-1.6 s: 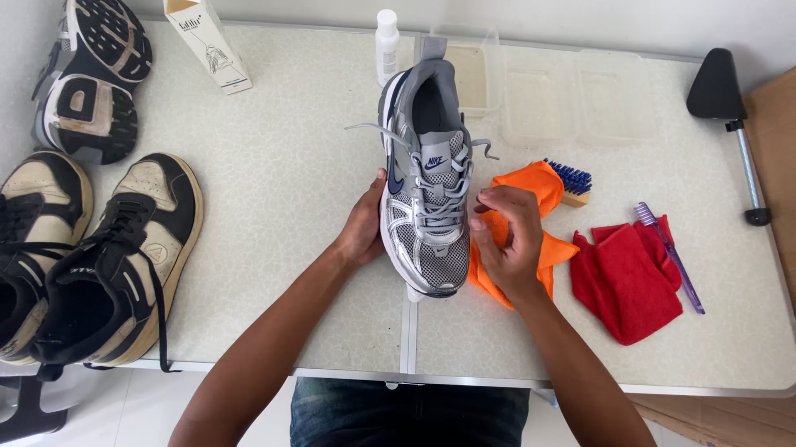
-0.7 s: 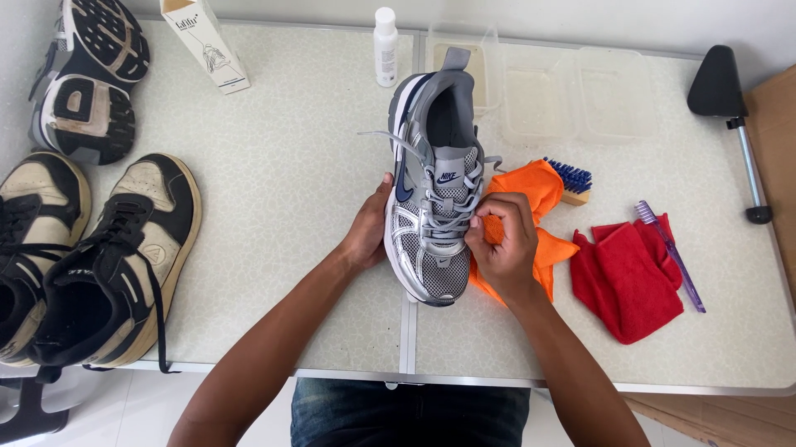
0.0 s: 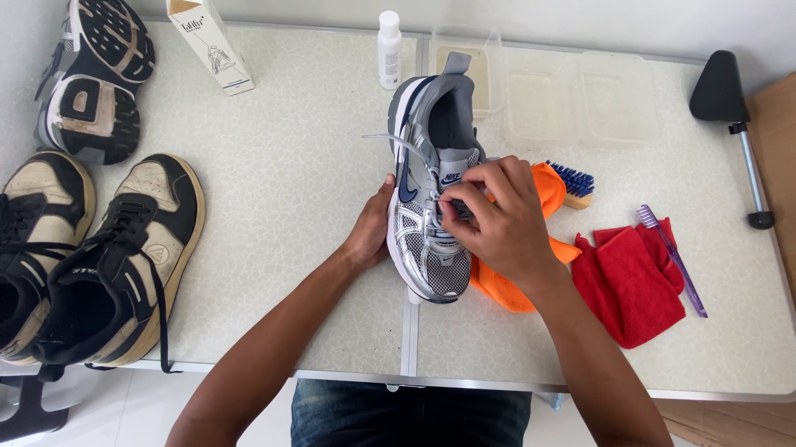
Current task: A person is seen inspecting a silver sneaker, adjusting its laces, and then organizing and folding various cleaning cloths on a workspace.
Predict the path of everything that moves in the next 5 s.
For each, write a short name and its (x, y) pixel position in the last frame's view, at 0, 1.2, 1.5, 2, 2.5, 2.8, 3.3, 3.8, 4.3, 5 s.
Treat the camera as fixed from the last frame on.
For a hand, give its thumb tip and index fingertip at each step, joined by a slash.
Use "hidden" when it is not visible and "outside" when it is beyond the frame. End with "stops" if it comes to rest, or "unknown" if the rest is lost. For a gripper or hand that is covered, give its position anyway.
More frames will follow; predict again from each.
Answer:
right hand: (448, 192)/(450, 195) (463, 195)/(466, 196) (481, 187)/(479, 182) (472, 202)/(471, 193) (476, 204)/(480, 199) (483, 196)/(482, 189) (478, 193)/(479, 190) (487, 185)/(487, 182) (477, 181)/(480, 181) (494, 171)/(495, 171)

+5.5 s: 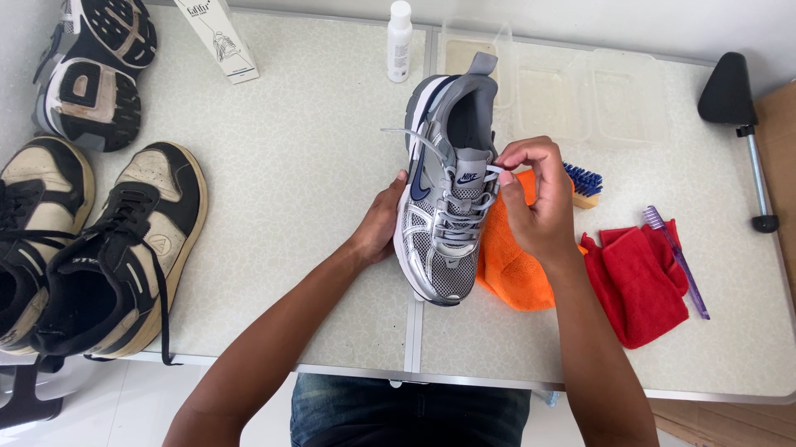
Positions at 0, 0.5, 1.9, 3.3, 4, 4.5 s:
right hand: (508, 169)/(513, 165) (431, 150)/(435, 153) (515, 143)/(515, 153) (478, 210)/(479, 199) (483, 209)/(487, 207) (508, 200)/(500, 192)

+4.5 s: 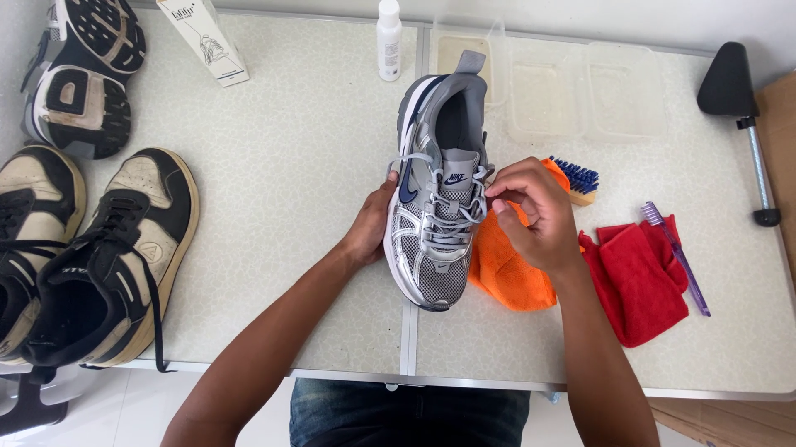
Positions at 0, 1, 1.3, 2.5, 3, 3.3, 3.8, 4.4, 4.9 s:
right hand: (498, 201)/(489, 192) (487, 188)/(493, 182) (488, 184)/(493, 183) (429, 171)/(430, 161) (407, 142)/(410, 152) (406, 127)/(405, 136) (397, 127)/(391, 129) (482, 178)/(469, 162) (487, 174)/(489, 168)

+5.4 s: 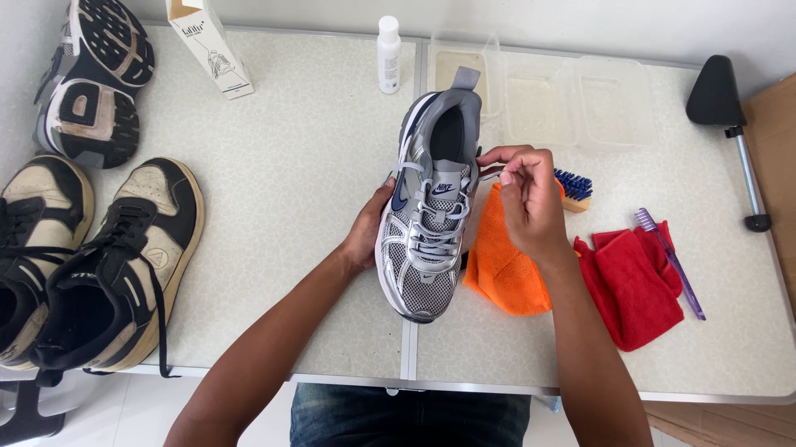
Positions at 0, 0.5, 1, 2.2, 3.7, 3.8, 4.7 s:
right hand: (508, 172)/(512, 173) (485, 190)/(470, 161) (482, 194)/(486, 191) (462, 181)/(456, 183) (444, 180)/(431, 135) (441, 188)/(424, 140) (440, 184)/(423, 117)

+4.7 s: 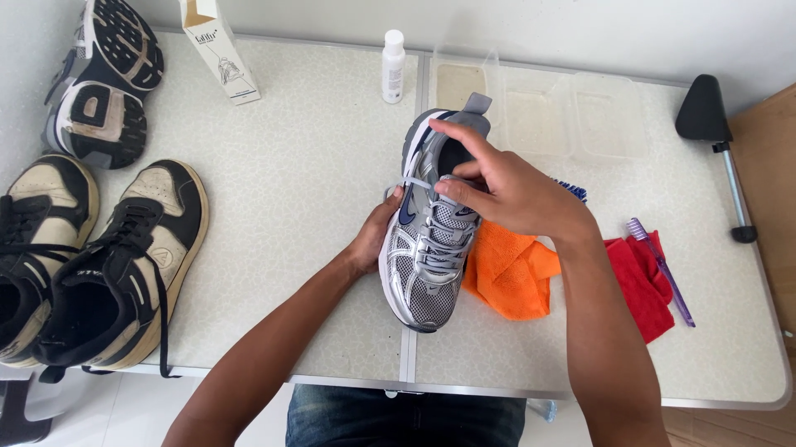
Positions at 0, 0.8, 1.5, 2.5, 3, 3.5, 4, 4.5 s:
right hand: (446, 186)/(430, 123) (440, 192)/(418, 129) (451, 182)/(433, 113) (447, 187)/(436, 139) (463, 165)/(459, 118) (487, 177)/(476, 161) (483, 181)/(477, 159) (468, 199)/(467, 193)

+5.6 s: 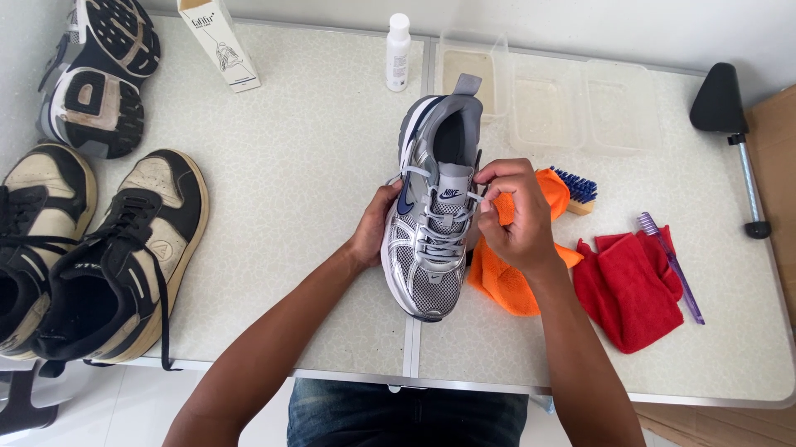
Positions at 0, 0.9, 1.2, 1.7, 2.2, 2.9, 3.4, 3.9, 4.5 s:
right hand: (485, 196)/(486, 199) (481, 192)/(483, 179) (485, 186)/(482, 186) (479, 189)/(483, 176) (492, 183)/(491, 184) (465, 199)/(468, 174) (433, 185)/(425, 183) (433, 185)/(433, 180) (406, 197)/(401, 194)

